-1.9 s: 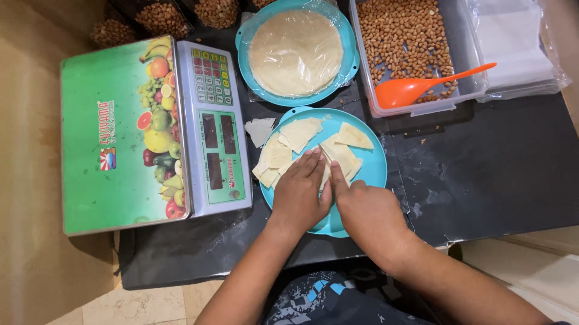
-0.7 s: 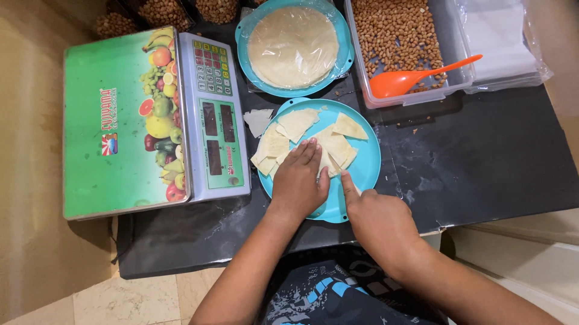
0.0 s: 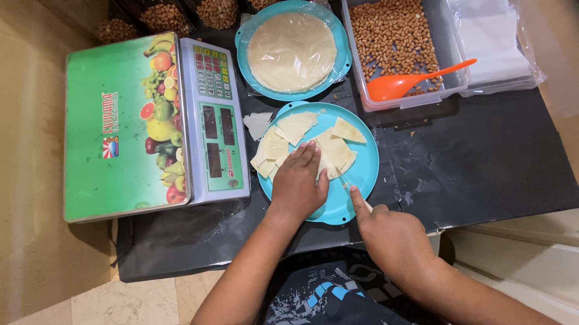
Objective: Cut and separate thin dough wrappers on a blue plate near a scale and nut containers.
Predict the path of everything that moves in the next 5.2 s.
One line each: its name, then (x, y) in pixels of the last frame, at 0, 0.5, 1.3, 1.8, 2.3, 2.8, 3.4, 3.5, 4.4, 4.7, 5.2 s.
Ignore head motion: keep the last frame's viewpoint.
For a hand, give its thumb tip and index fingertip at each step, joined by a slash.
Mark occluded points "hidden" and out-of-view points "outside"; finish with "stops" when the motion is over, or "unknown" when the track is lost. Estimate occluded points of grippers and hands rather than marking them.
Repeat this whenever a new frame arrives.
small knife with pale handle: (353, 189) (360, 197) (353, 170) (355, 174) (359, 179) (372, 171) (363, 169) (369, 164) (323, 161) stops
large folded dough wrapper piece: (327, 166) (324, 163) (325, 158) (325, 158) (324, 157) (322, 160) (315, 166) (316, 165) (322, 153) stops
rectangular dough wrapper strip: (337, 150) (337, 150) (333, 140) (332, 140) (339, 139) (347, 139) stops
triangular dough wrapper piece: (347, 131) (347, 131) (343, 122) (344, 122) (353, 124) (353, 119) stops
left hand: (323, 172)/(315, 147) (323, 171)/(315, 147) (329, 166)/(314, 144) (326, 165)/(312, 143) (326, 166)/(312, 143) (327, 174)/(314, 153) (318, 188)/(309, 173) (318, 187)/(310, 171) (318, 177)/(316, 162) (312, 177)/(311, 165) (311, 179)/(310, 165)
right hand: (379, 228)/(353, 187) (392, 239)/(362, 196) (380, 205)/(354, 168) (388, 206)/(358, 170) (396, 215)/(361, 177) (399, 212)/(374, 166) (386, 197)/(364, 163) (390, 191)/(370, 159) (349, 196)/(325, 157) (349, 200)/(325, 158) (345, 202)/(325, 160)

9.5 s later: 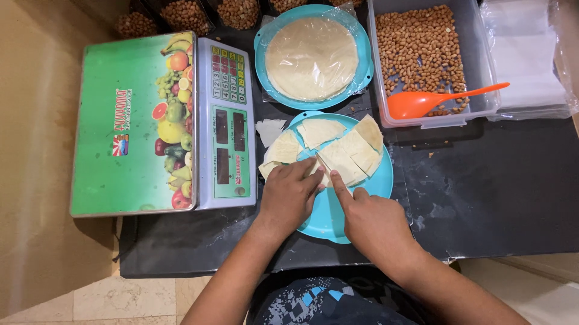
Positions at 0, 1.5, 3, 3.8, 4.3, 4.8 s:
small knife with pale handle: (332, 172) (333, 168) (350, 199) (360, 208) (387, 186) hidden
large folded dough wrapper piece: (336, 164) (338, 161) (335, 162) (330, 154) (334, 165) (347, 146)
left hand: (320, 189)/(322, 170) (322, 183)/(321, 163) (321, 182)/(320, 162) (316, 177)/(314, 158) (314, 191)/(322, 172) (317, 159)/(318, 154)
right hand: (357, 214)/(336, 169) (355, 205)/(337, 166) (375, 240)/(353, 193) (388, 252)/(363, 205) (408, 228)/(387, 187) (352, 168)/(366, 133)

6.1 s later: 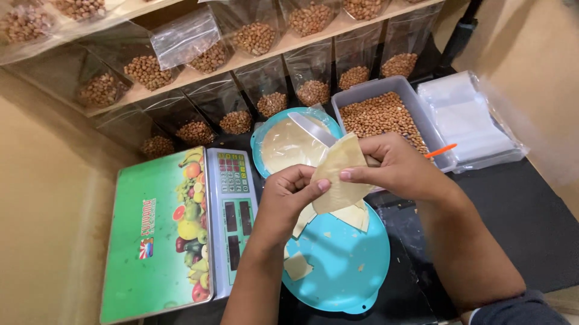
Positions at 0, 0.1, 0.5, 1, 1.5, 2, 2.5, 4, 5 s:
small knife with pale handle: (327, 139) (327, 139) (321, 140) (320, 140) (362, 118) (347, 144) (332, 207) (383, 237) (334, 246)
large folded dough wrapper piece: (342, 175) (342, 174) (342, 178) (339, 183) (382, 149) (367, 171) (347, 230) (329, 237) (324, 233)
left hand: (326, 182)/(329, 177) (325, 182)/(329, 177) (324, 185)/(327, 179) (321, 186)/(327, 180) (315, 182)/(316, 177) (325, 202)/(323, 192) (294, 249)/(305, 235) (304, 217)/(299, 199) (322, 257)/(318, 240)
right hand: (345, 176)/(336, 169) (346, 175)/(336, 166) (346, 180)/(335, 171) (342, 185)/(332, 173) (378, 162)/(375, 159) (366, 186)/(356, 178) (356, 237)/(340, 227) (397, 257)/(391, 229) (363, 290)/(337, 245)

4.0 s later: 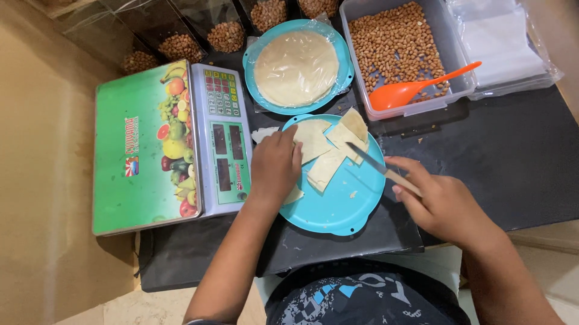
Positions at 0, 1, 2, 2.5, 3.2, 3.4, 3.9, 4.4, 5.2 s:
small knife with pale handle: (383, 169) (329, 177) (328, 178) (330, 184) (341, 196) (345, 200) (348, 168) (326, 166) (364, 153)
large folded dough wrapper piece: (326, 168) (321, 163) (318, 166) (317, 166) (313, 173) (312, 173) (316, 186) stops
left hand: (300, 146)/(296, 126) (316, 188)/(314, 171) (314, 187)/(312, 173) (313, 188)/(311, 171) (313, 188)/(313, 172) (313, 185)/(311, 172) (302, 161)/(296, 147) (308, 169)/(307, 161) (307, 155)/(302, 135)
right hand: (395, 189)/(392, 161) (355, 220)/(333, 176) (355, 211)/(329, 176) (357, 218)/(333, 183) (370, 233)/(343, 191) (377, 239)/(346, 198) (367, 211)/(349, 166) (346, 208)/(329, 165) (384, 186)/(367, 152)

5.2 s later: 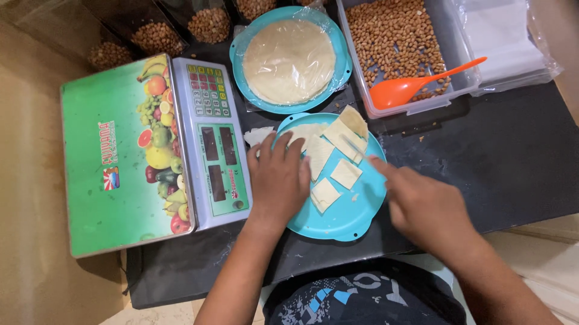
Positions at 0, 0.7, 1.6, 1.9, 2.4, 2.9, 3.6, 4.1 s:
small knife with pale handle: (369, 159) (426, 166) (369, 163) (354, 161) (345, 162) (342, 162) (353, 178) (367, 189)
rectangular dough wrapper strip: (345, 140) (335, 152) (344, 150) (344, 149) (340, 150) (338, 150) (331, 155) (330, 157)
left hand: (306, 162)/(301, 140) (328, 145)/(326, 138) (340, 175)/(344, 159) (336, 173)/(341, 159) (333, 173)/(334, 162) (330, 169)/(332, 159) (327, 176)/(333, 163) (332, 171)/(331, 164)
right hand: (391, 194)/(373, 158) (442, 191)/(430, 159) (397, 204)/(370, 160) (378, 201)/(354, 159) (369, 202)/(347, 161) (367, 201)/(346, 162) (377, 217)/(355, 176) (395, 231)/(369, 187)

